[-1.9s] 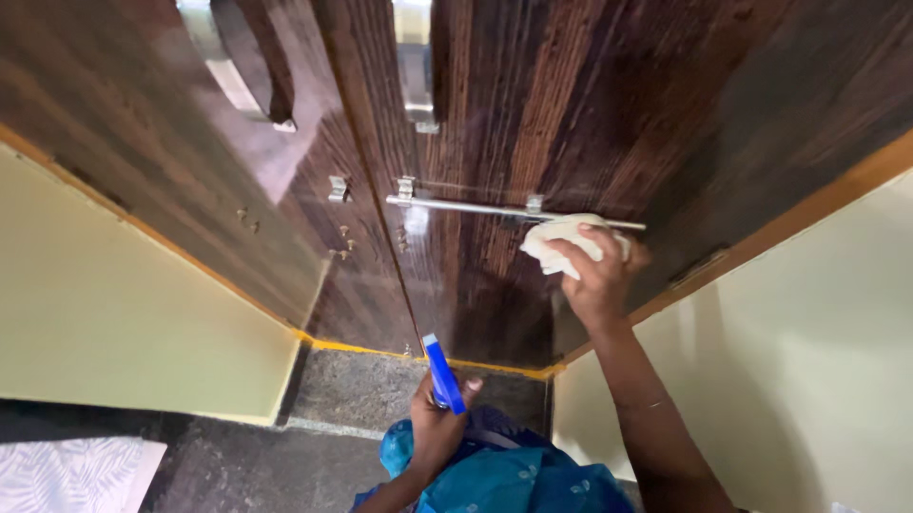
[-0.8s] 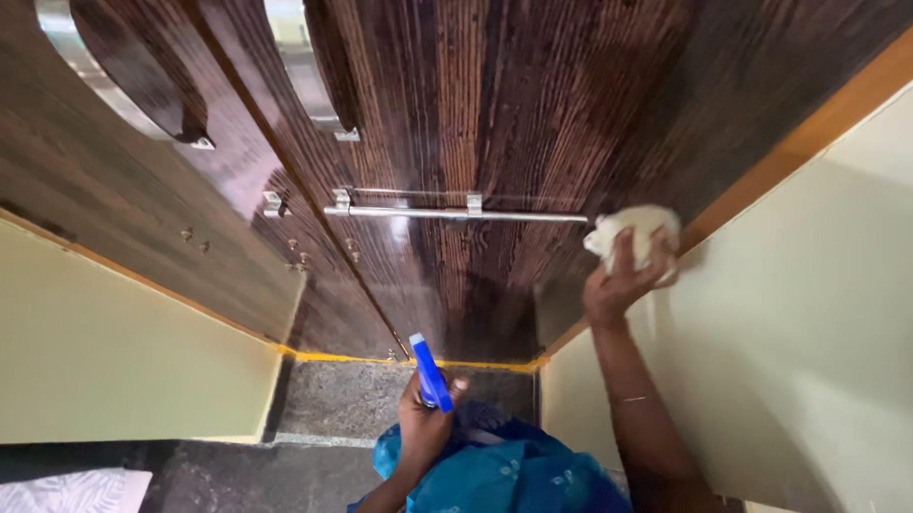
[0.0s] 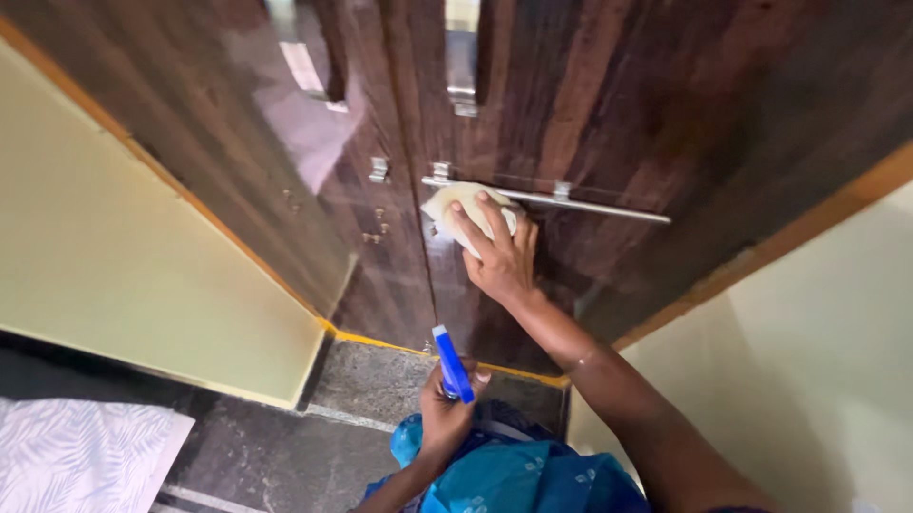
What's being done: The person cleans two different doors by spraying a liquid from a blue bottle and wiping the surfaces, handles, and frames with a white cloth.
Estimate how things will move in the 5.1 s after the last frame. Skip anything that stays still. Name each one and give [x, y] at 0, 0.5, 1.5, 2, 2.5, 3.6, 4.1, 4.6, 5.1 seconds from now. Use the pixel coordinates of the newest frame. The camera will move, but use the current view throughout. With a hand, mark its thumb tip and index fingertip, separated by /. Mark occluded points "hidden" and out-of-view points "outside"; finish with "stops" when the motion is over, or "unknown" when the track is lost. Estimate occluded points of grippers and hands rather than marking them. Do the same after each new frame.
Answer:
white cloth: [468, 214] [441, 250] [449, 230] [442, 314] [409, 247] [433, 250] [381, 235] [378, 255] [322, 192]
blue spray bottle: [454, 372] [409, 386] [410, 381] [398, 388] [392, 394] [407, 389] [383, 395] [347, 409] [340, 411]
left hand: [485, 376]/[474, 374] [441, 383]/[431, 385] [438, 380]/[431, 380] [428, 386]/[417, 387] [424, 389]/[415, 390] [437, 386]/[427, 392] [411, 390]/[401, 394] [377, 402]/[366, 403] [369, 405]/[358, 407]
right hand: [476, 246]/[457, 219] [451, 270]/[443, 232] [456, 264]/[444, 235] [449, 304]/[436, 290] [419, 271]/[398, 247] [449, 280]/[430, 250] [403, 275]/[377, 244] [385, 285]/[382, 246] [344, 245]/[314, 210]

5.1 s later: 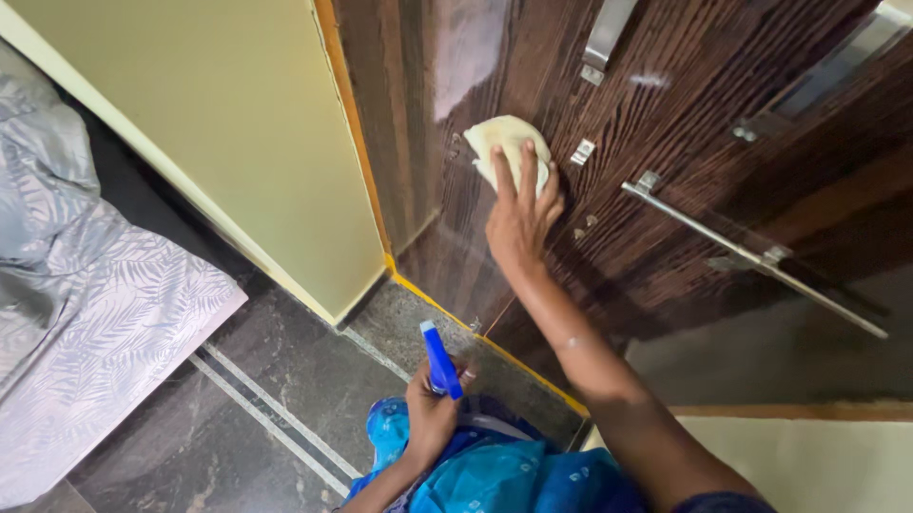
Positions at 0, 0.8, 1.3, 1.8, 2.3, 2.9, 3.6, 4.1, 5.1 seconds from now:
white cloth: [508, 151] [490, 129] [393, 204] [385, 91] [436, 223] [459, 203] [563, 268] [624, 342] [667, 372]
blue spray bottle: [441, 368] [406, 360] [362, 365] [329, 384] [310, 424] [402, 390] [497, 424] [540, 446] [540, 488]
left hand: [470, 374]/[458, 371] [436, 364]/[425, 363] [396, 362]/[385, 368] [361, 380]/[349, 384] [343, 415]/[332, 422] [434, 393]/[420, 396] [530, 428]/[518, 427] [578, 452]/[565, 453] [581, 496]/[568, 493]
right hand: [503, 211]/[494, 166] [487, 162]/[470, 129] [417, 191]/[399, 171] [382, 120]/[362, 82] [422, 234]/[422, 225] [456, 227]/[444, 206] [557, 296]/[544, 281] [608, 345]/[606, 340] [681, 380]/[669, 362]

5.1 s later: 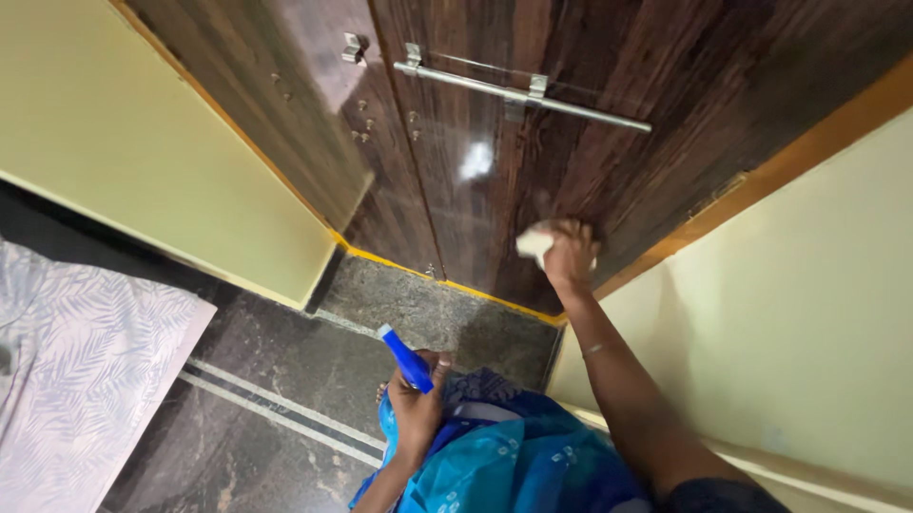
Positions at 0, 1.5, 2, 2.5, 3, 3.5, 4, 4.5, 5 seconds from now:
white cloth: [542, 244] [621, 235] [604, 235] [737, 198] [566, 265] [573, 176] [476, 259] [408, 176] [439, 206]
blue spray bottle: [409, 365] [450, 351] [437, 344] [409, 345] [401, 348] [386, 370] [399, 347] [402, 326] [376, 270]
left hand: [446, 361]/[439, 363] [487, 353]/[480, 357] [470, 349]/[462, 355] [444, 352]/[437, 356] [435, 356]/[428, 359] [418, 367]/[410, 371] [422, 352]/[410, 354] [417, 327]/[407, 326] [389, 267]/[381, 262]
right hand: [556, 247]/[542, 234] [604, 250]/[625, 237] [618, 262]/[645, 235] [703, 225]/[751, 202] [585, 257]/[584, 250] [537, 189]/[561, 182] [487, 254]/[473, 240] [397, 192]/[393, 171] [434, 219]/[431, 207]

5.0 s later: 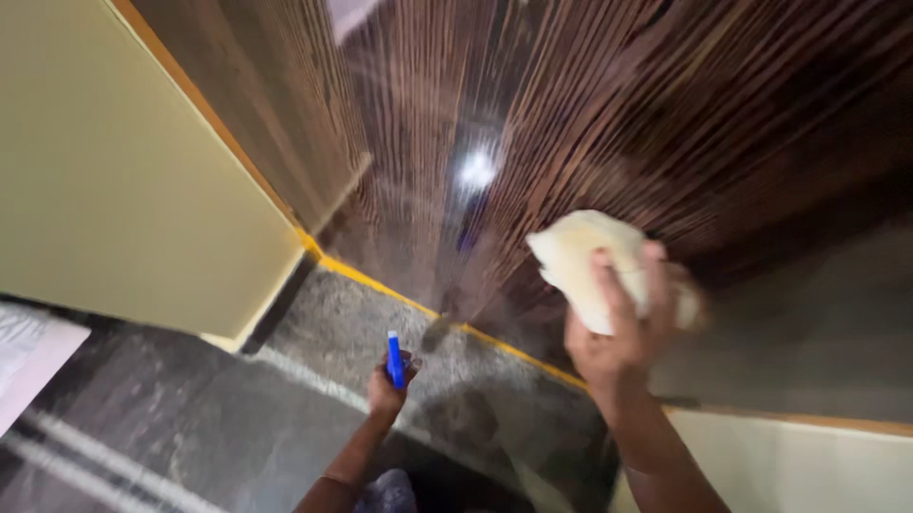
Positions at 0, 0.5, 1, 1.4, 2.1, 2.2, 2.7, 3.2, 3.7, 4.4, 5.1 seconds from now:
white cloth: [602, 266] [563, 282] [535, 319] [514, 351] [612, 308] [580, 337] [671, 382] [670, 381] [759, 421] [654, 425] [502, 252]
blue spray bottle: [397, 366] [403, 356] [401, 394] stops
left hand: [419, 365]/[406, 355] [419, 357]/[411, 350] [416, 392]/[370, 360] [424, 382]/[387, 339] [524, 375]/[486, 328] [526, 372]/[488, 327] [535, 370]/[490, 329] [608, 394]/[571, 345] [607, 392]/[568, 344] [601, 395]/[569, 352] [492, 365]/[472, 322]
right hand: [577, 293]/[589, 267] [554, 294]/[549, 280] [531, 328]/[523, 319] [516, 366]/[503, 351] [590, 323]/[594, 309] [564, 351]/[565, 340] [657, 395]/[666, 383] [661, 394]/[660, 377] [761, 445]/[771, 430] [640, 437]/[666, 430] [500, 276]/[485, 262]

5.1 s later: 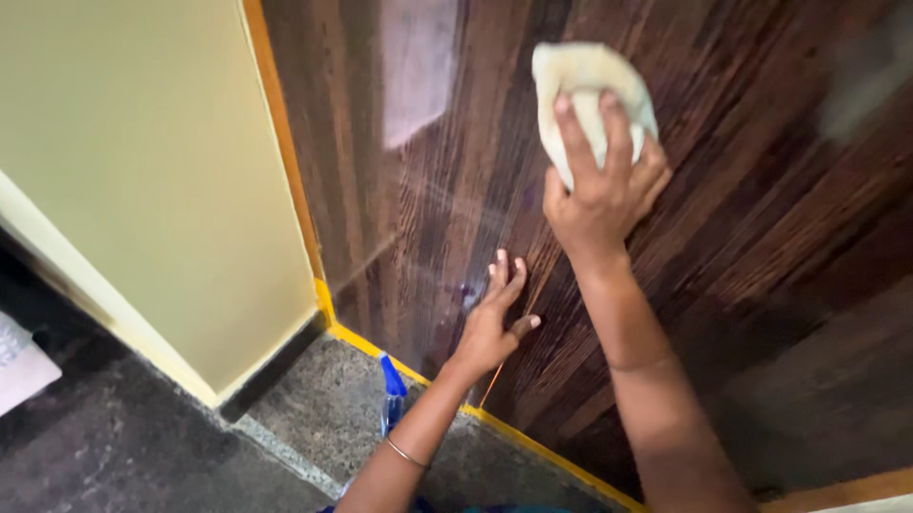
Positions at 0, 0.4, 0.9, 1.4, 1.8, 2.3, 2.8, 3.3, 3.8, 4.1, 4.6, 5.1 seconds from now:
white cloth: [592, 107] [497, 281] [471, 87] [422, 208] [420, 257] [435, 265] [441, 62] [389, 122] [351, 171] [391, 40] [274, 123] [325, 231]
left hand: [532, 323]/[513, 259] [501, 346]/[486, 289] [504, 355]/[488, 296] [443, 293]/[436, 267] [449, 289]/[416, 257] [462, 278]/[417, 249] [491, 99]/[465, 51] [413, 156]/[393, 122] [374, 197]/[345, 171] [429, 56]/[420, 22] [311, 151]/[277, 109] [330, 228]/[311, 210]
right hand: [576, 161]/[570, 110] [502, 302]/[485, 274] [475, 133]/[465, 78] [434, 248]/[415, 209] [436, 296]/[415, 264] [491, 179]/[482, 138] [507, 185]/[505, 140] [501, 180]/[492, 143] [496, 178]/[489, 145] [495, 175]/[489, 132] [504, 184]/[501, 139] [500, 185]/[492, 133]

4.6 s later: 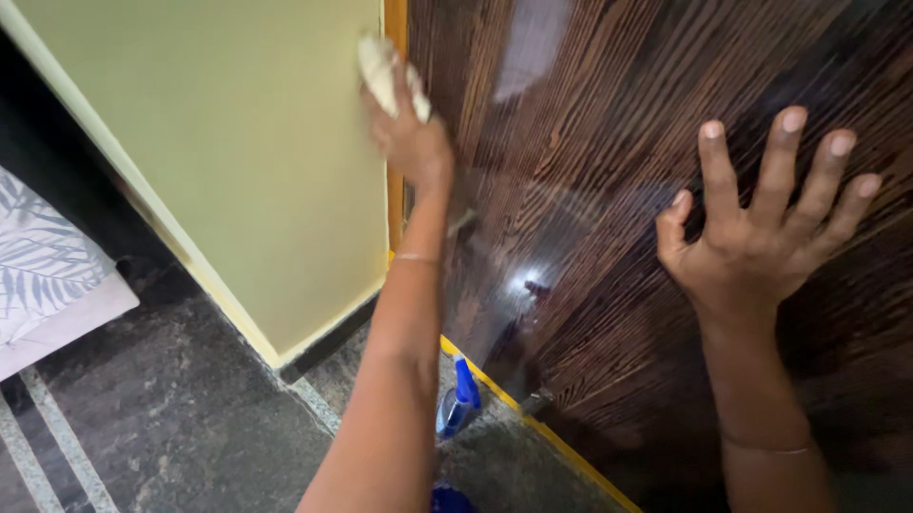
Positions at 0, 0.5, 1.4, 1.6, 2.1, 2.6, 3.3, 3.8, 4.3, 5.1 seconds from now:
white cloth: [389, 78] [422, 213] [494, 282] [534, 349] [615, 371] [701, 381] [596, 318] [766, 464] [835, 376] outside
left hand: [424, 117]/[398, 62] [429, 210]/[411, 187] [518, 299]/[492, 266] [548, 353]/[529, 326] [575, 352]/[584, 321] [613, 369]/[577, 324] [563, 348]/[567, 333] [658, 417]/[638, 354] [679, 444]/[655, 359] [719, 450]/[652, 358]
right hand: [700, 204]/[718, 141] [699, 206]/[714, 132] [687, 192]/[709, 127] [697, 197]/[716, 134] [680, 251]/[699, 190] [706, 403]/[733, 367] [584, 358]/[576, 322] outside/[796, 467] [772, 386]/[779, 374] outside

